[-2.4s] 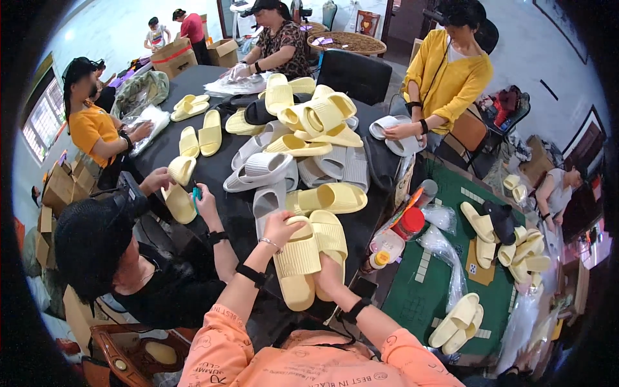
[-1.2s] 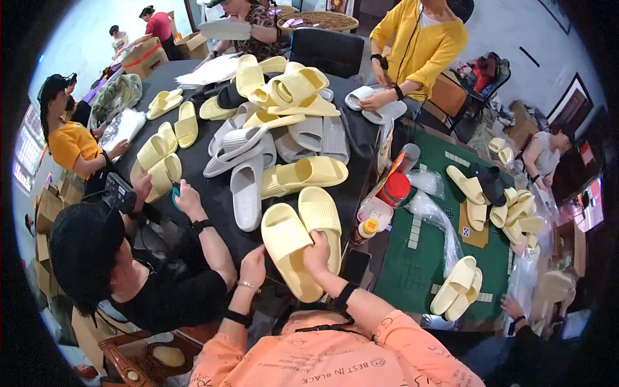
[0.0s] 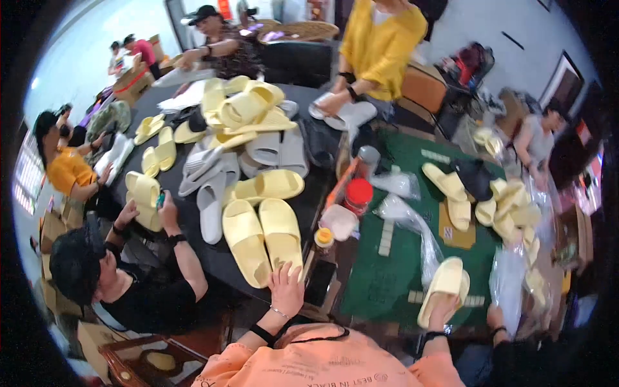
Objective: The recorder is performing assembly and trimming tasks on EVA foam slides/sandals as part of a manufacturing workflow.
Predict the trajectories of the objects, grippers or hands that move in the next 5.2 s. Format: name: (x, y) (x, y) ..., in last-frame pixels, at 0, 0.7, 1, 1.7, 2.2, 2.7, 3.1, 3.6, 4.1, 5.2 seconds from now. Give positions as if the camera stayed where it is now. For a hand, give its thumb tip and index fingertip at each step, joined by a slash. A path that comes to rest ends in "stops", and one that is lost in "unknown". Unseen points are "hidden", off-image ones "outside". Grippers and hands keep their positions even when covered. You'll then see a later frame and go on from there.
yellow foam slide: (441, 290) (457, 280) (454, 276) (465, 283) (467, 281) (467, 281) (467, 281) hidden hidden hidden
yellow foam slide: (459, 292) (464, 291) (467, 290) (487, 289) (487, 289) (487, 289) (487, 289) hidden hidden hidden
left hand: (297, 284)/(294, 269) (366, 308)/(366, 307) (399, 300)/(398, 302) (422, 299)/(419, 306) (414, 300)/(411, 303) (376, 328)/(369, 327) (287, 290)/(285, 294) (236, 208)/(234, 210) (248, 209)/(243, 211) (280, 207)/(278, 207)
right hand: (445, 288)/(452, 284) (432, 285)/(436, 289) (433, 285)/(439, 286) (430, 296)/(430, 299) (417, 284)/(412, 287) (416, 280)/(420, 280) (295, 289)/(294, 295) (245, 240)/(244, 242) (247, 240)/(245, 243) (282, 266)/(281, 257)

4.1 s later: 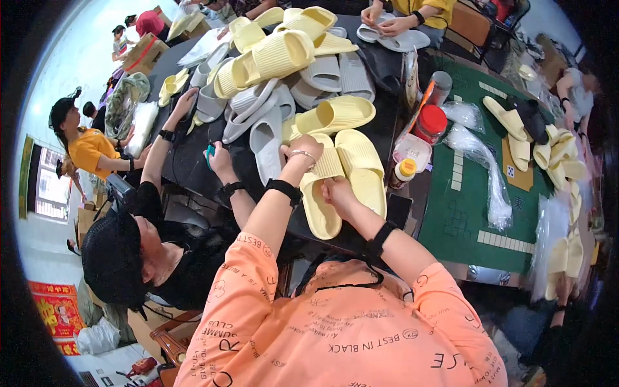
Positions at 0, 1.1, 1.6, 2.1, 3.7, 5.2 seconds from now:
yellow foam slide: (320, 189) (327, 189) (327, 189) (327, 189) (327, 189) (457, 175)
yellow foam slide: (363, 175) (368, 178) (364, 173) (368, 181) (368, 181) (498, 164)
left hand: (320, 146)/(312, 149) (357, 142)/(353, 143) (346, 134)/(344, 130) (311, 129)/(322, 127) (324, 142)/(327, 142) (298, 193)/(307, 193)
right hand: (324, 180)/(322, 185) (367, 208)/(366, 198) (364, 186)/(363, 176) (340, 149)/(336, 145) (333, 147)/(332, 145) (475, 213)/(479, 196)

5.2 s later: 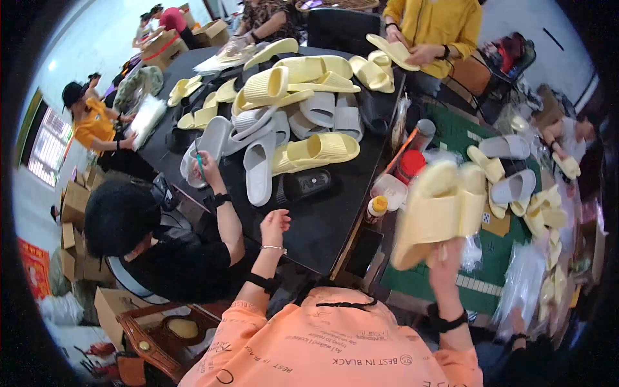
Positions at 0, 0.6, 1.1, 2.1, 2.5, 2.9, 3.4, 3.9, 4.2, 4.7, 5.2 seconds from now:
yellow foam slide: (424, 215) (474, 266) (519, 296) (519, 296) (519, 296) (519, 296) (519, 296) (519, 296) (519, 296) hidden hidden
yellow foam slide: (466, 208) (483, 286) (531, 287) (531, 287) (531, 287) (531, 287) (531, 287) (531, 287) (531, 287) hidden hidden
yellow foam slide: (268, 85) (268, 85) (263, 85) (459, 226) (455, 286) (437, 272) (440, 276) (438, 271) stops
yellow foam slide: (247, 97) (247, 97) (250, 100) (390, 259) (389, 283) (396, 259) (408, 260) stops
left hand: (278, 211)/(286, 212) (269, 169)/(266, 167) (289, 90)/(294, 95) (343, 270)/(362, 260) (393, 253)/(397, 254) (413, 230)/(419, 223) (423, 280)/(440, 269) (448, 275)/(453, 270) (456, 282)/(455, 282) (454, 293)/(449, 295) (446, 308)/(442, 307)
right hand: (436, 250)/(442, 236) (480, 282)/(482, 282) (443, 287)/(441, 290) (441, 263)/(433, 246) (453, 304)/(447, 299) (437, 277)/(437, 272) (455, 269)/(456, 270) (458, 266)/(455, 270) (460, 287)/(457, 291) (447, 260)/(444, 263) (458, 277)/(458, 277)

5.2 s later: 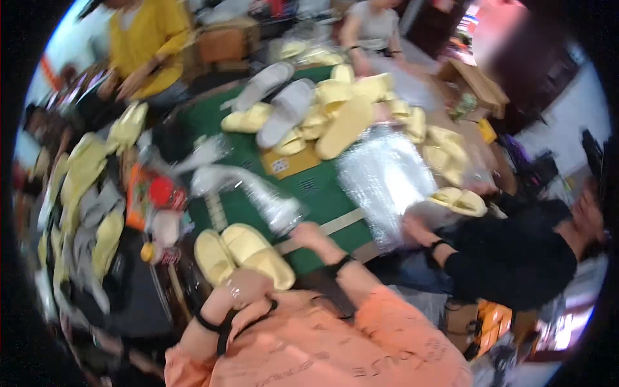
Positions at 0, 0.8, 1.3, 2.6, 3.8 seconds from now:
yellow wrapped candy: hidden hidden hidden (217, 285) (414, 209)
yellow wrapped candy: hidden hidden hidden (225, 292) (308, 264)
left hand: (268, 294)/(267, 294) (232, 344)/(233, 344) (254, 341)/(251, 339) (217, 278)/(223, 280) (308, 243)/(322, 248)
right hand: (288, 240)/(291, 237) (245, 319)/(242, 317) (244, 324)/(249, 320) (249, 277)/(245, 274) (415, 212)/(411, 214)

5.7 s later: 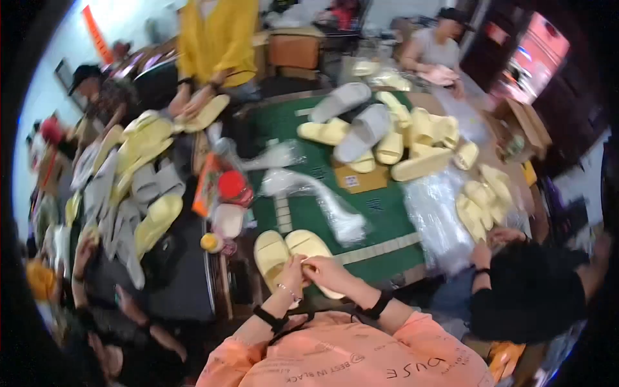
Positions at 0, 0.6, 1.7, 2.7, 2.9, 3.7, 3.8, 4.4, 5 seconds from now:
yellow wrapped candy: hidden hidden (138, 280) (123, 255) (110, 257) (65, 266) stops
left hand: (300, 258)/(306, 258) (239, 301)/(238, 294) (126, 290)/(127, 287) (103, 269)/(100, 264) (92, 266)/(93, 264) (139, 296)/(143, 300) (193, 335)/(202, 338) (259, 336)/(261, 334) (276, 322)/(279, 319)
right hand: (306, 268)/(305, 266) (268, 155)/(267, 164) (201, 289)/(200, 282) (218, 302)/(220, 298) (219, 300)/(222, 297) (220, 301)/(224, 297) (222, 305)/(225, 302) (251, 306)/(252, 301) (269, 310)/(271, 306)

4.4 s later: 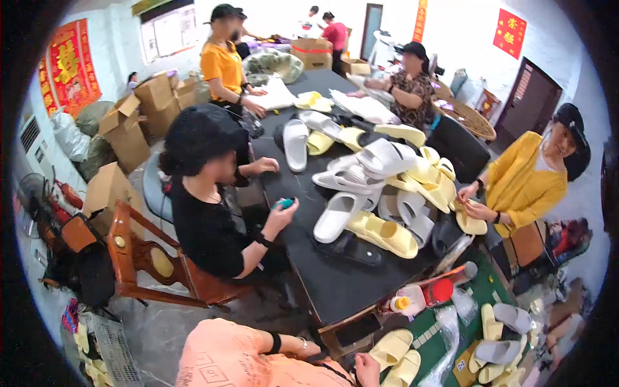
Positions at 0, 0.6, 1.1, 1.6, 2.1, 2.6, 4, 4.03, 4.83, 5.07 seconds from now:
left hand: (315, 361)/(314, 359) (336, 372)/(336, 371) (310, 364)/(313, 366) (309, 206)/(308, 201) (362, 156)/(361, 156) (360, 132)/(361, 144) (285, 365)/(280, 358) (278, 368)/(273, 362) (287, 372)/(289, 371) (308, 379)/(309, 374)
right hand: (360, 358)/(361, 355) (357, 369)/(358, 367) (357, 372)/(359, 370) (344, 360)/(345, 359) (347, 339)/(347, 338) (353, 331)/(353, 333) outside stops

